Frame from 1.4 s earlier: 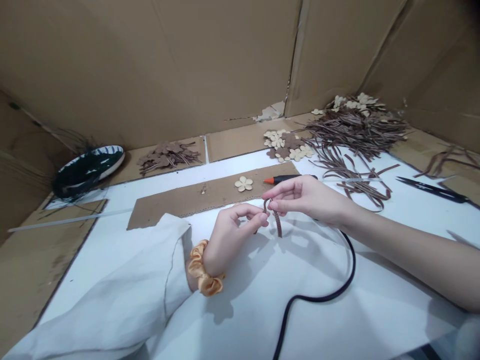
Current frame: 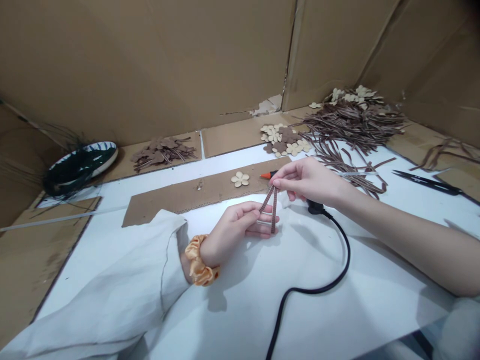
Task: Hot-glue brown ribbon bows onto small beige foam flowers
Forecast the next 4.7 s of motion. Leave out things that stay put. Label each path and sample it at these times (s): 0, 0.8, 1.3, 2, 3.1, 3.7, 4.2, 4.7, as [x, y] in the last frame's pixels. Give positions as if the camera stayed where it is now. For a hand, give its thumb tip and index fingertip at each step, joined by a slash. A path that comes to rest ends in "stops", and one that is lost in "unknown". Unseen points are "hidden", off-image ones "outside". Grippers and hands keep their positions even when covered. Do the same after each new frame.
brown ribbon strip: [272, 200] [273, 197] [274, 198] [272, 198] [246, 210] [257, 214] [252, 211] [249, 205]
left hand: [269, 211]/[274, 213] [269, 212]/[273, 214] [269, 210]/[273, 216] [261, 207]/[268, 210] [258, 203]/[258, 205] [256, 194]/[252, 201] [247, 187]/[242, 193] [249, 188]/[245, 193]
right hand: [271, 186]/[273, 190] [278, 177]/[277, 184] [279, 175]/[281, 182] [275, 179]/[280, 190] [267, 194]/[262, 210] [246, 224]/[248, 222] [247, 226]/[242, 228] [249, 217]/[240, 206]

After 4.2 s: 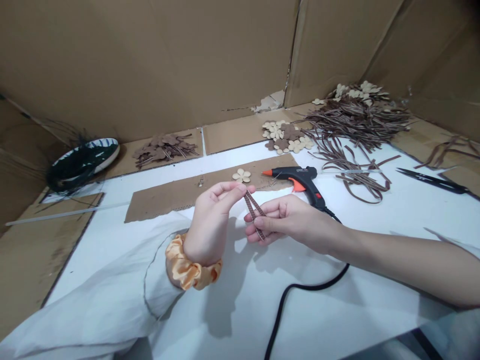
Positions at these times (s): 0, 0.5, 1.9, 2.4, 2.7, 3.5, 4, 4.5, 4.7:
brown ribbon strip: [253, 208] [250, 202] [270, 223] [269, 231] [271, 227] [259, 222] [263, 203] stops
beige foam flower: [241, 175] [241, 175] [241, 175] [241, 175] [241, 175] [243, 177] [244, 179] [258, 193] [258, 193]
left hand: [248, 184]/[243, 190] [250, 184]/[246, 190] [257, 200]/[255, 209] [251, 202]/[252, 217] [255, 204]/[254, 220] [236, 178]/[243, 171] [243, 182]/[244, 183] [256, 197]/[257, 203] [257, 200]/[261, 204]
right hand: [248, 223]/[243, 225] [250, 213]/[241, 202] [258, 209]/[263, 213] [258, 208]/[262, 220] [261, 207]/[265, 219] [257, 218]/[264, 227] [266, 203]/[271, 212] [268, 199]/[271, 207] [270, 198]/[273, 208]

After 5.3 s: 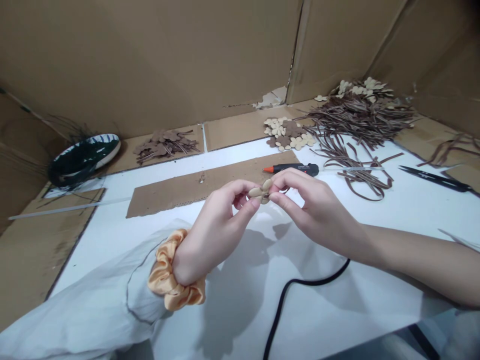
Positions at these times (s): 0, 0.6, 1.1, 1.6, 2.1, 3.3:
brown ribbon strip: [266, 196] [267, 196] [268, 197] [268, 198] [287, 203] [268, 200]
left hand: [260, 199]/[265, 200] [259, 201]/[263, 200] [259, 203]/[265, 201] [260, 205]/[266, 202] [267, 205]/[264, 207] [263, 199]/[260, 214]

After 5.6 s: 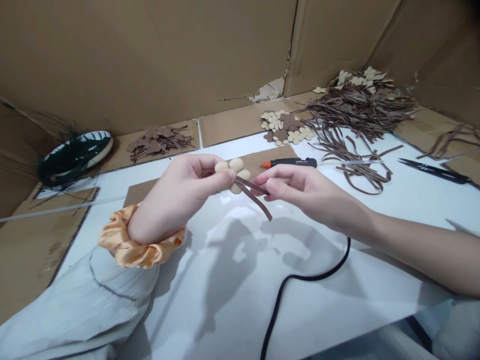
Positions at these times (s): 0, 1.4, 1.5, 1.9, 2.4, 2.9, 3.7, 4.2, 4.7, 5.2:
brown ribbon strip: [250, 190] [246, 187] [254, 191] [267, 202] [268, 212] [269, 208] [253, 205] [249, 203] [252, 197] [244, 194]
beige foam flower: [233, 174] [230, 169] [242, 175] [253, 182] [261, 189] [250, 186] [243, 180] [238, 179] [236, 174] [229, 168]
left hand: [244, 175]/[240, 191] [237, 170]/[230, 182] [246, 178]/[238, 189] [252, 173]/[253, 189] [257, 183]/[262, 190] [251, 188]/[247, 175] [250, 179]/[247, 174] [246, 179]/[243, 170] [246, 174]/[239, 164] [238, 168]/[231, 159]
right hand: [260, 185]/[256, 190] [264, 169]/[249, 199] [261, 181]/[248, 195] [260, 190]/[263, 199] [263, 181]/[251, 207] [260, 184]/[262, 203] [250, 221]/[248, 218] [249, 213]/[251, 219] [254, 222]/[256, 222] [251, 211]/[252, 223]

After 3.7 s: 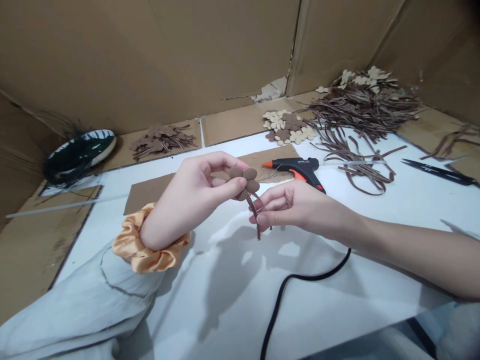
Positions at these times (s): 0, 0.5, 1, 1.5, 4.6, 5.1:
brown ribbon strip: [253, 206] [250, 203] [253, 198] [245, 195] hidden hidden
beige foam flower: [244, 181] [239, 179] [238, 174] [230, 168] hidden hidden
left hand: [251, 180]/[248, 175] [248, 180]/[244, 171] [247, 175]/[240, 165] [239, 168]/[232, 159] unknown
right hand: [251, 222]/[249, 218] [250, 214]/[252, 220] [255, 223]/[257, 223] [251, 211]/[253, 223] [300, 183]/[305, 183] [303, 183]/[310, 184]

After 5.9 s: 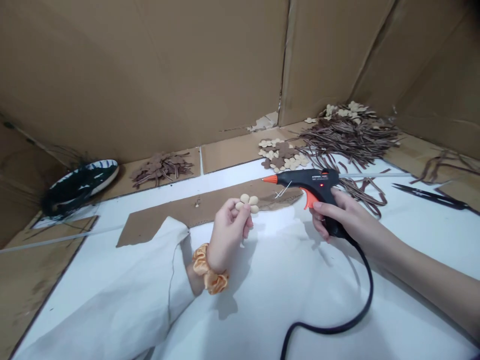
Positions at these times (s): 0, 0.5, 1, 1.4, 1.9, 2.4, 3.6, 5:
black and orange hot glue gun: [319, 183] [322, 190] [322, 200] [321, 200] [321, 201] [322, 201] [323, 200] [310, 188]
left hand: [254, 204]/[248, 210] [255, 208]/[254, 214] [254, 208]/[258, 213] [254, 207]/[258, 214] [253, 207]/[256, 219] [254, 208]/[257, 220] [254, 208]/[257, 218] [246, 201]/[240, 187]
right hand: [308, 203]/[319, 208] [317, 198]/[312, 220] [303, 215]/[319, 239] [303, 216]/[317, 239] [304, 215]/[320, 240] [304, 214]/[324, 240] [305, 214]/[322, 239] [302, 202]/[317, 205]

